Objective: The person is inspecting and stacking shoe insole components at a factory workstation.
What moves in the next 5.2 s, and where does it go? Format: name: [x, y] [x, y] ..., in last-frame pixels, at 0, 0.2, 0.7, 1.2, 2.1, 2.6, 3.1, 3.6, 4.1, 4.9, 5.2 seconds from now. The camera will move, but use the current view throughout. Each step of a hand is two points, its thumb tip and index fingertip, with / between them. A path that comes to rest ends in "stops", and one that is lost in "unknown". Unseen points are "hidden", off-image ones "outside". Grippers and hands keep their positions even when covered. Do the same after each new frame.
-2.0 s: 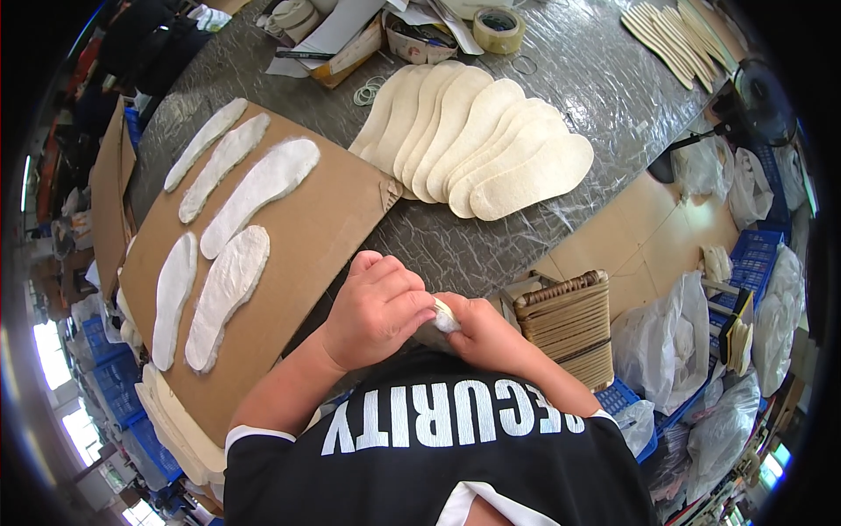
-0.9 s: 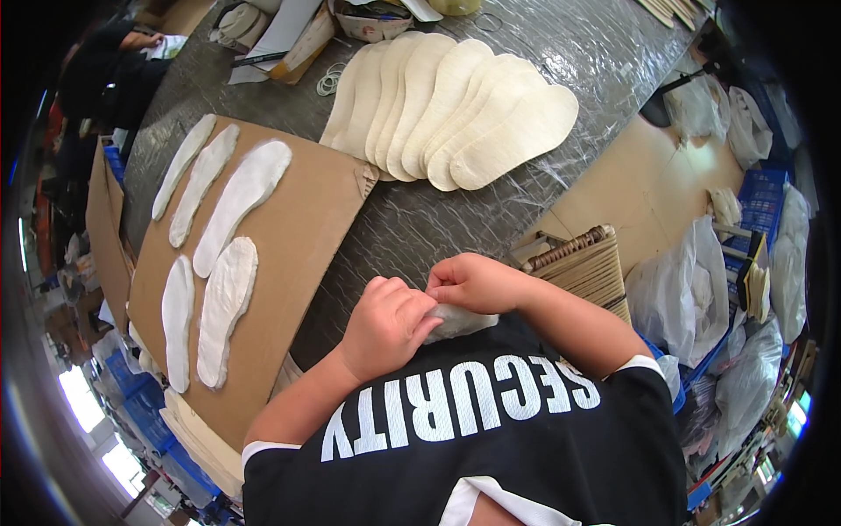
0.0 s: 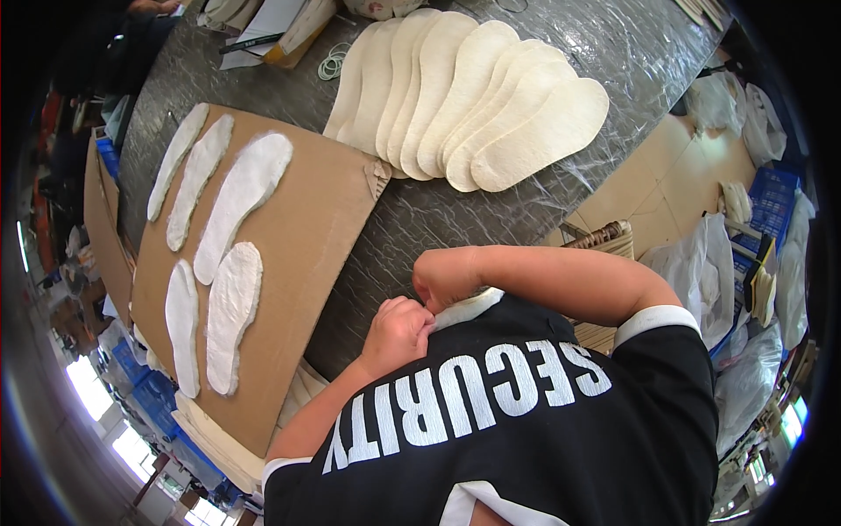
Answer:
cream insole with white fleece layer: [461, 310] [460, 307] [458, 304] [454, 312] [437, 317] [436, 335] [440, 350] [443, 347] [439, 335] [415, 344] [428, 326]
left hand: [424, 327]/[427, 323] [424, 322]/[421, 312] [423, 315]/[416, 311] [423, 322]/[424, 319] [416, 322]/[413, 316] [420, 336]/[410, 334] [432, 357]/[418, 351] [423, 371]/[420, 361] [415, 410]/[417, 352] [400, 350]/[389, 319] [419, 321]/[400, 294]
right hand: [432, 317]/[430, 305] [427, 314]/[429, 301] [423, 304]/[426, 302] [423, 302]/[426, 298] [444, 322]/[435, 312] [448, 339]/[434, 329] [448, 355]/[439, 342] [443, 358]/[436, 351] [453, 355]/[446, 342] [416, 331]/[419, 314] [436, 295]/[429, 295]

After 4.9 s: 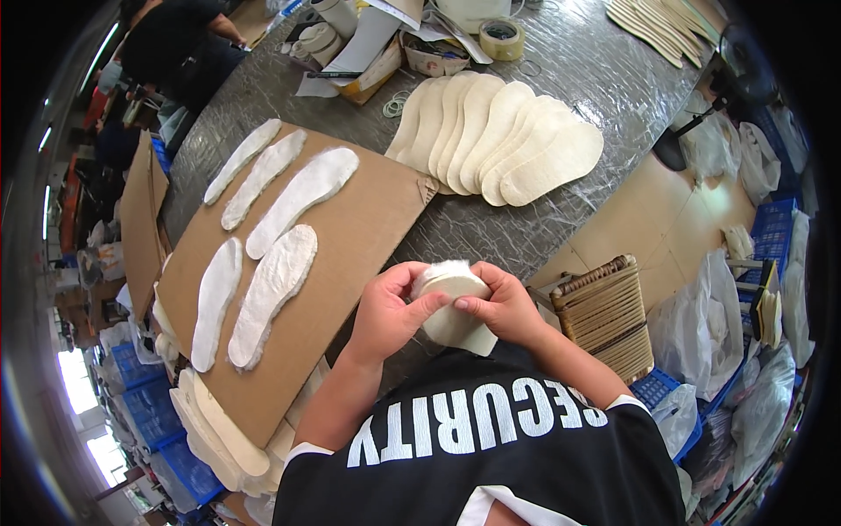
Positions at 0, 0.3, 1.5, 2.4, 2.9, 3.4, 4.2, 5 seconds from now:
cream insole with white fleece layer: [455, 308] [465, 297] [473, 266] [475, 234] [485, 232] [475, 199] [128, 327] hidden
left hand: [445, 300]/[435, 281] [461, 284]/[443, 267] [467, 271]/[449, 274] [470, 256]/[459, 253] [479, 236]/[474, 242] [473, 214]/[463, 217] [129, 336]/[125, 338] [276, 202]/[272, 200]
right hand: [456, 299]/[457, 288] [474, 269]/[467, 274] [497, 235]/[483, 218] [480, 246]/[473, 218] [494, 233]/[486, 208] [481, 213]/[476, 201] [447, 215]/[444, 216] [371, 313]/[345, 298]

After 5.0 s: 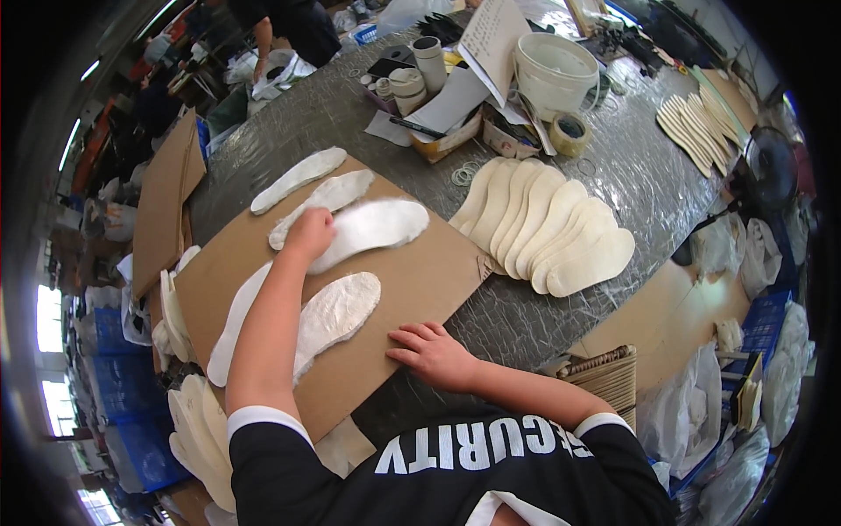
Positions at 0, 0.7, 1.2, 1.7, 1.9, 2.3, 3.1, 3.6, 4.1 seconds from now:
white fleece insole: [364, 229] [480, 358] [516, 352] [516, 352] [516, 352] [516, 352] [492, 334] [489, 334] [483, 335]
cream felt insole: [593, 263] [593, 263] [597, 260] [692, 219] [707, 272] [532, 347] [508, 348] stops
left hand: [334, 237]/[329, 233] [432, 377]/[430, 367] [504, 324]/[512, 306] [533, 272]/[531, 273] [553, 256]/[556, 269] [499, 344]/[519, 345] [482, 398]/[468, 365] stops
right hand: [412, 368]/[391, 351] [527, 324]/[523, 310] [564, 292]/[563, 278] [713, 238]/[701, 235] [702, 295]/[702, 286] [528, 412]/[526, 399] [534, 353]/[523, 340] stops

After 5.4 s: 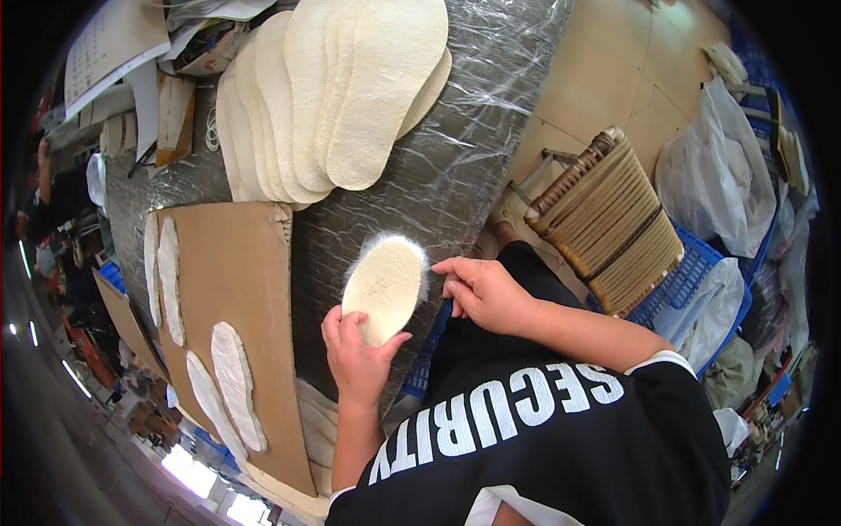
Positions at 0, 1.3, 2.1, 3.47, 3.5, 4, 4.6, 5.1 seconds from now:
white fleece insole: [384, 247] [384, 247] [390, 285] [348, 316] [348, 316] [356, 339] stops
cream felt insole: [382, 289] [381, 296] [383, 319] [369, 325] [368, 326] [360, 342] stops
left hand: [404, 338]/[361, 320] [415, 334]/[370, 314] [365, 353]/[355, 345] [339, 369]/[345, 358] [343, 367]/[350, 357] [354, 357]/[362, 354] [343, 357]/[344, 342] [338, 358]/[338, 342]
right hand: [451, 284]/[435, 271] [427, 323]/[374, 282] [444, 319]/[373, 275] [388, 354]/[342, 357] [389, 355]/[342, 360] [391, 357]/[332, 348] stops

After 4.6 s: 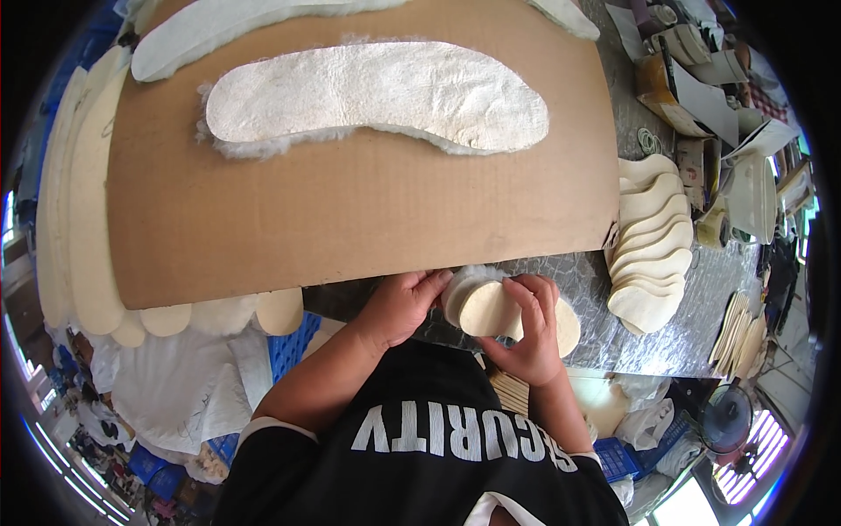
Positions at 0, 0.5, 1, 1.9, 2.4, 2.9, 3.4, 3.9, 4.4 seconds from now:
white fleece insole: [467, 281] [469, 278] [472, 278] [468, 287] [460, 298] [464, 290] [466, 288] [470, 291] [528, 309]
cream felt insole: [515, 316] [515, 315] [516, 317] [517, 321] [520, 323] [515, 319] [513, 320] [520, 323] [527, 331]
left hand: [444, 270]/[459, 266] [451, 269]/[468, 265] [455, 278]/[467, 284] [457, 299]/[456, 310] [439, 289]/[441, 299] [448, 291]/[450, 302] [451, 294]/[456, 303] [452, 298]/[452, 306] [464, 313]/[452, 297]

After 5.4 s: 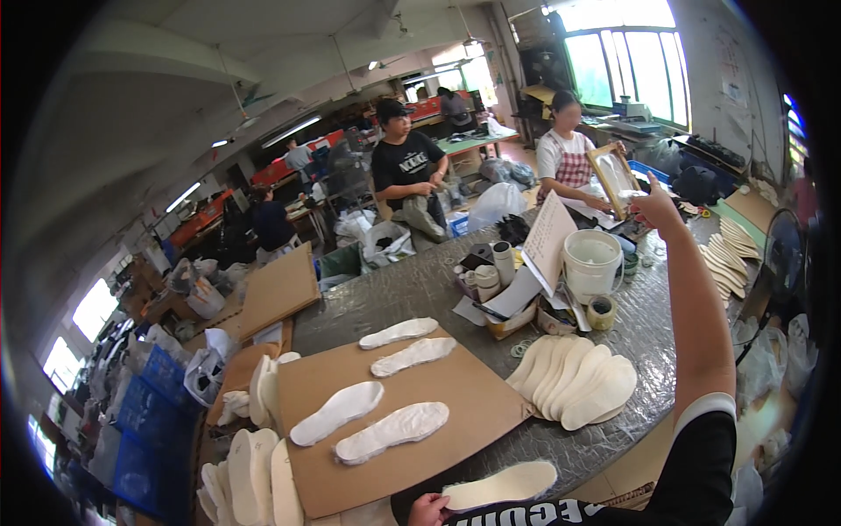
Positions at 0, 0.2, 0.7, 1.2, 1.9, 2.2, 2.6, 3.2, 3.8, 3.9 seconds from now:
left hand: [440, 499]/[440, 498] [444, 497]/[442, 496] [440, 495]/[438, 494] [431, 496]/[433, 496] [430, 482]/[425, 480] [434, 483]/[426, 478] [444, 500]/[434, 493] [442, 470]/[434, 469] [437, 475]/[430, 475] [436, 476]/[429, 476]
right hand: [633, 201]/[650, 174] [628, 195]/[650, 170] [627, 334]/[640, 322] [614, 418]/[632, 406] [613, 422]/[626, 411] [625, 419]/[639, 411] [437, 360]/[421, 327] [525, 252]/[521, 239] [630, 253]/[632, 256] [646, 301]/[651, 304]

